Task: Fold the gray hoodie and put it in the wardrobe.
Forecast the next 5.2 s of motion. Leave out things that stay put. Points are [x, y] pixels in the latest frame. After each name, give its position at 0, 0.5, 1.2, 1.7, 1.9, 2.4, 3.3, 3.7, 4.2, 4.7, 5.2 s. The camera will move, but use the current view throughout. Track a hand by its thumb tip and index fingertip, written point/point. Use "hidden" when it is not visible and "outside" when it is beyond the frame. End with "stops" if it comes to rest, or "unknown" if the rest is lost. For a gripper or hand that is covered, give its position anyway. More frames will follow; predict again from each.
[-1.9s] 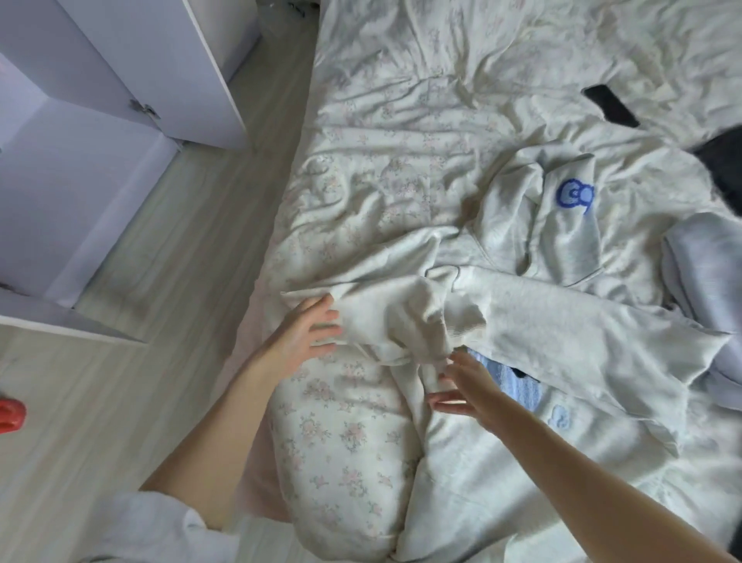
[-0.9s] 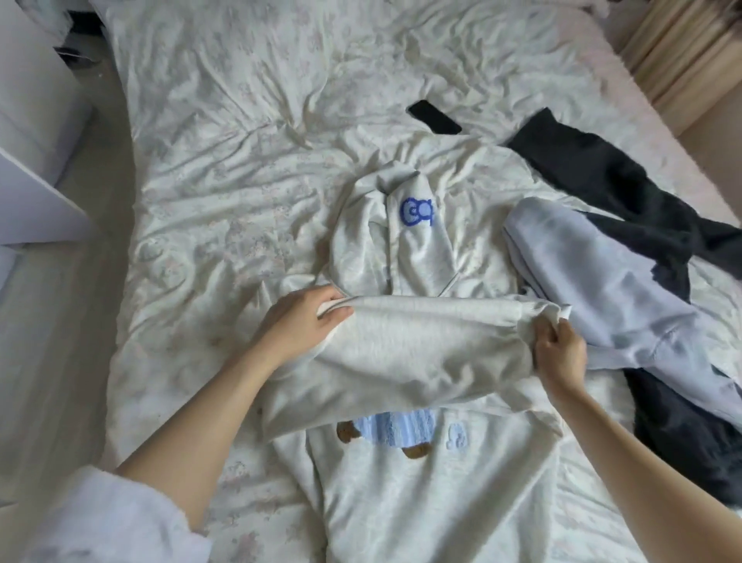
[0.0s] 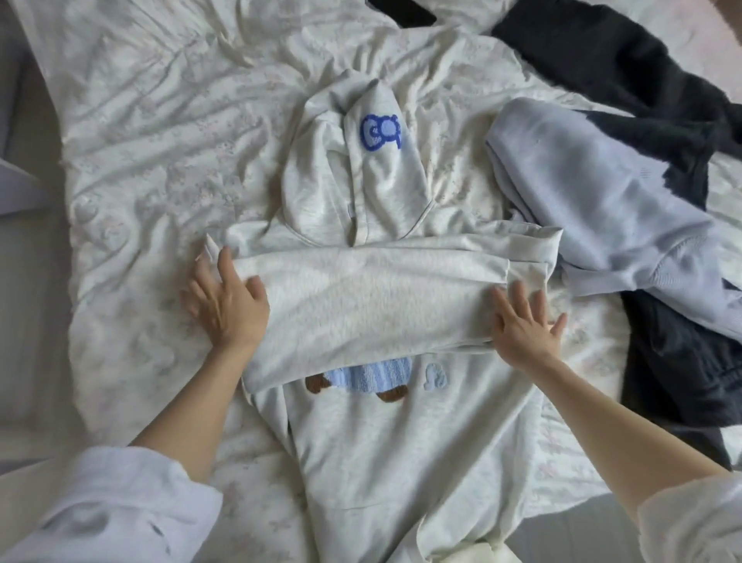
light gray hoodie with bear print: [383, 354] [387, 365] [426, 434] [413, 435] [415, 447] [412, 438] [407, 399] [403, 401] [381, 361] [368, 292] [362, 258]
left hand: [253, 283]/[227, 253] [329, 464]/[322, 453] outside/[294, 542] outside outside outside [359, 514]/[322, 471] [335, 449]/[316, 437] [324, 323]/[307, 289] [333, 185]/[303, 140] [265, 153]/[272, 154]
right hand: [496, 314]/[494, 284] [499, 471]/[521, 463] [661, 505]/[653, 505] [582, 562]/outside outside outside/[561, 514] [560, 455]/[557, 460] [544, 429]/[558, 401] [452, 319]/[454, 299] [399, 175]/[410, 149] [419, 125]/[415, 104]

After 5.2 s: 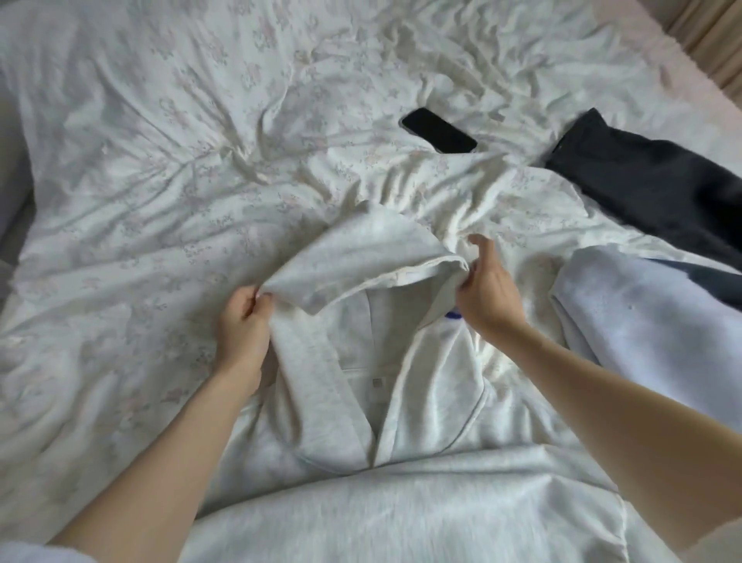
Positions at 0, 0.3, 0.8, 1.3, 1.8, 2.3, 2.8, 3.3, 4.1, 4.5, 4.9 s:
light gray hoodie with bear print: [388, 476] [401, 484] [398, 518] outside outside outside outside outside outside outside outside
left hand: [265, 293]/[273, 298] [319, 251]/[325, 267] [293, 333]/[267, 341] outside outside outside [360, 546]/[328, 449] outside/[313, 550] outside outside outside
right hand: [469, 270]/[463, 241] [456, 239]/[439, 260] [468, 339]/[484, 332] outside outside outside [478, 527]/[468, 430] [559, 549]/[538, 488] outside outside outside

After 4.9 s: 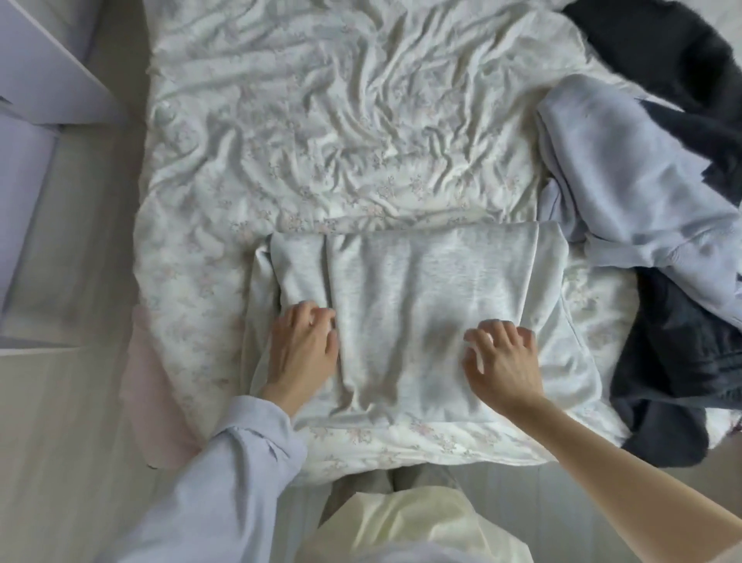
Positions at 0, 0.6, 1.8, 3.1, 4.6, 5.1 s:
light gray hoodie with bear print: [417, 325] [409, 322] [394, 326] [482, 346] [434, 321] [441, 321]
left hand: [325, 339]/[327, 326] [278, 235]/[276, 250] [238, 343]/[229, 333] [578, 245]/[570, 247] [430, 263]/[427, 235] [301, 280]/[242, 255]
right hand: [473, 352]/[472, 347] [372, 276]/[374, 245] [450, 340]/[448, 307] [615, 391]/[617, 388] [469, 285]/[455, 258] [377, 324]/[364, 291]

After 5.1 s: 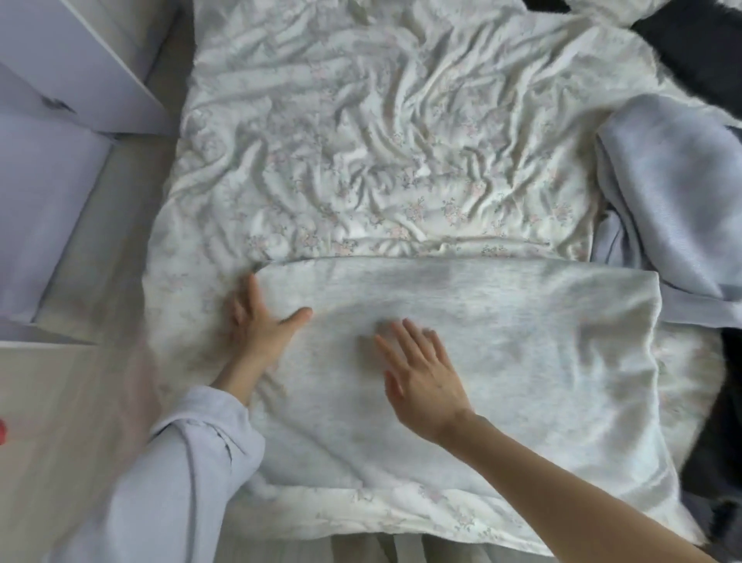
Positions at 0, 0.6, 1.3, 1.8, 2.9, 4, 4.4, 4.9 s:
light gray hoodie with bear print: [464, 371] [426, 368] [488, 394] [502, 393] [558, 384] [563, 379] [565, 382] [550, 379]
left hand: [307, 307]/[247, 274] [317, 332]/[316, 287] [349, 375]/[349, 352] [427, 369]/[402, 321] [562, 288]/[546, 276] [594, 366]/[586, 316] [599, 404]/[597, 355] [516, 346]/[479, 295]
right hand: [386, 369]/[375, 328] [345, 321]/[324, 328] [421, 359]/[413, 360] [530, 351]/[516, 352] [593, 303]/[614, 317] [621, 421]/[626, 430] [694, 450]/[686, 439] [580, 350]/[600, 316]

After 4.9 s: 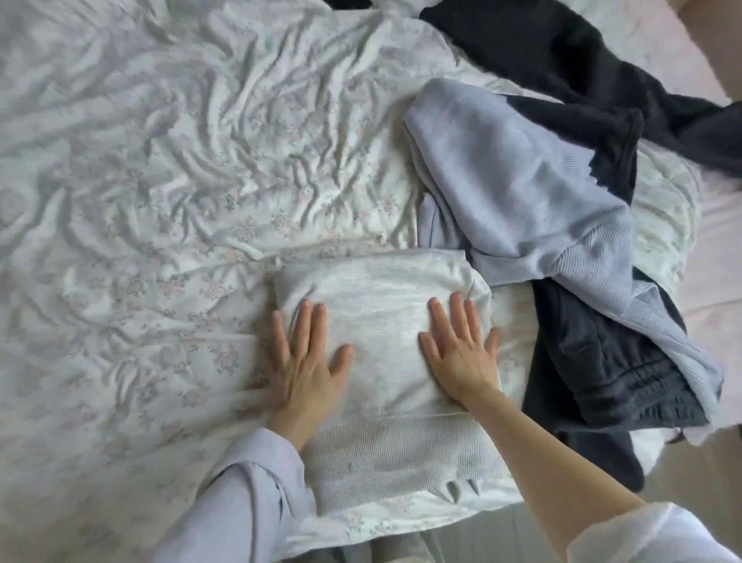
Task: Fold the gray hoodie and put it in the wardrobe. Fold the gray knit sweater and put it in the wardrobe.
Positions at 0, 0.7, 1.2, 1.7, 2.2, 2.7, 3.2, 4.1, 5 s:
light gray hoodie with bear print: [388, 371] [363, 354] hidden hidden hidden hidden hidden hidden hidden
left hand: [351, 348]/[319, 304] [316, 340]/[258, 285] unknown
right hand: [422, 332]/[437, 295] [401, 310]/[416, 287] unknown

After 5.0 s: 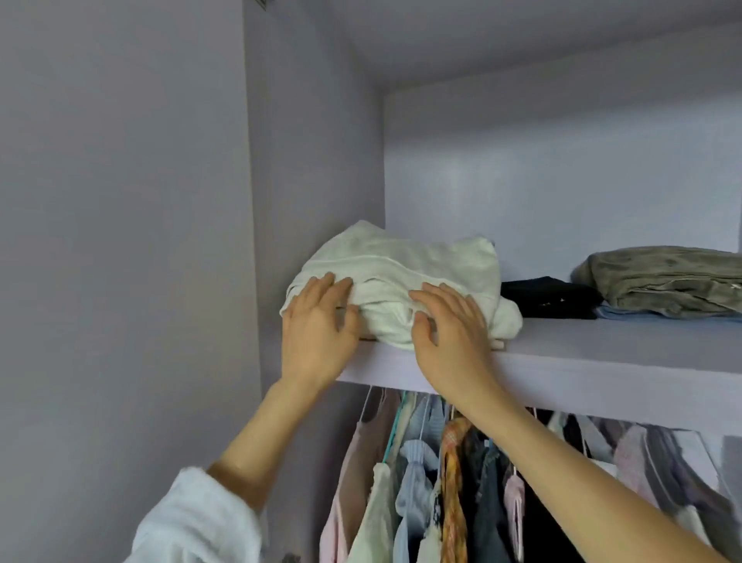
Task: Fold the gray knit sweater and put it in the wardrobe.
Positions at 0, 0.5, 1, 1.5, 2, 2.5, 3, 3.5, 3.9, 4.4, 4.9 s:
left hand: [351, 302]/[351, 275] outside unknown
right hand: [418, 310]/[408, 288] outside unknown

